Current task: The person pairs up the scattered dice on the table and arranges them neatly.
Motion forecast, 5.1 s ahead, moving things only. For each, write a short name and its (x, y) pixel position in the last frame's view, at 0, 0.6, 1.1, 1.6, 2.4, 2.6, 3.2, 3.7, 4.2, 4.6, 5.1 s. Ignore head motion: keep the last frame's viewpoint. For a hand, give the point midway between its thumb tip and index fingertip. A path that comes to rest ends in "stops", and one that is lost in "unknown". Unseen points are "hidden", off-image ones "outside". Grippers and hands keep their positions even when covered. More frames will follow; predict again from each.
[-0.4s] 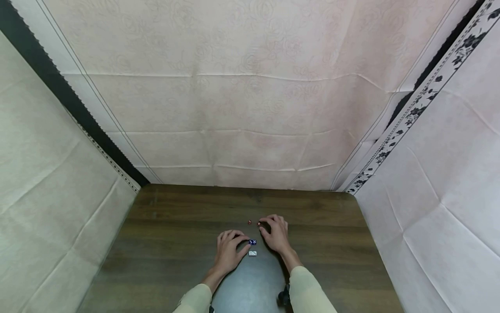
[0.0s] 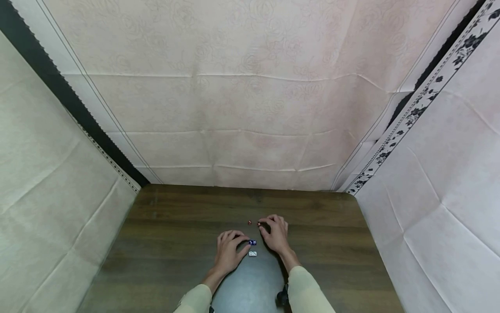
small red die: (259, 224) (259, 225) (259, 225) (260, 226) (259, 231) (258, 232) stops
right hand: (257, 224) (257, 225) (257, 226) (258, 227) (257, 232) (255, 234) stops

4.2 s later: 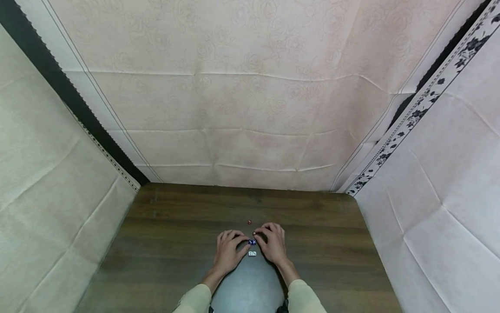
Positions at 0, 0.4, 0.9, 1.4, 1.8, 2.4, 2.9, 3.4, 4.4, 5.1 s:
left hand: (248, 243) (249, 243) (249, 243) (248, 243) (248, 243) (246, 243) (245, 242) (245, 234) (248, 222) (249, 222)

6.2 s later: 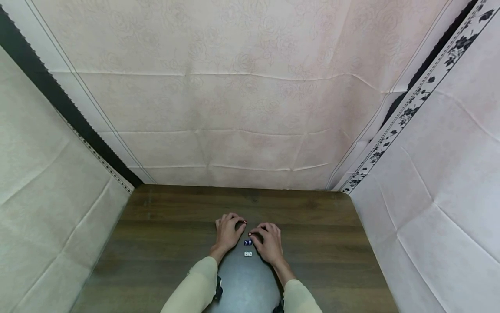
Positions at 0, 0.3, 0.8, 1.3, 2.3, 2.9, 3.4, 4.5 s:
small red die: (245, 223) (245, 222) (246, 223) (245, 224) (246, 231) stops
left hand: (244, 223) (244, 223) (244, 224) (244, 224) (244, 232) stops

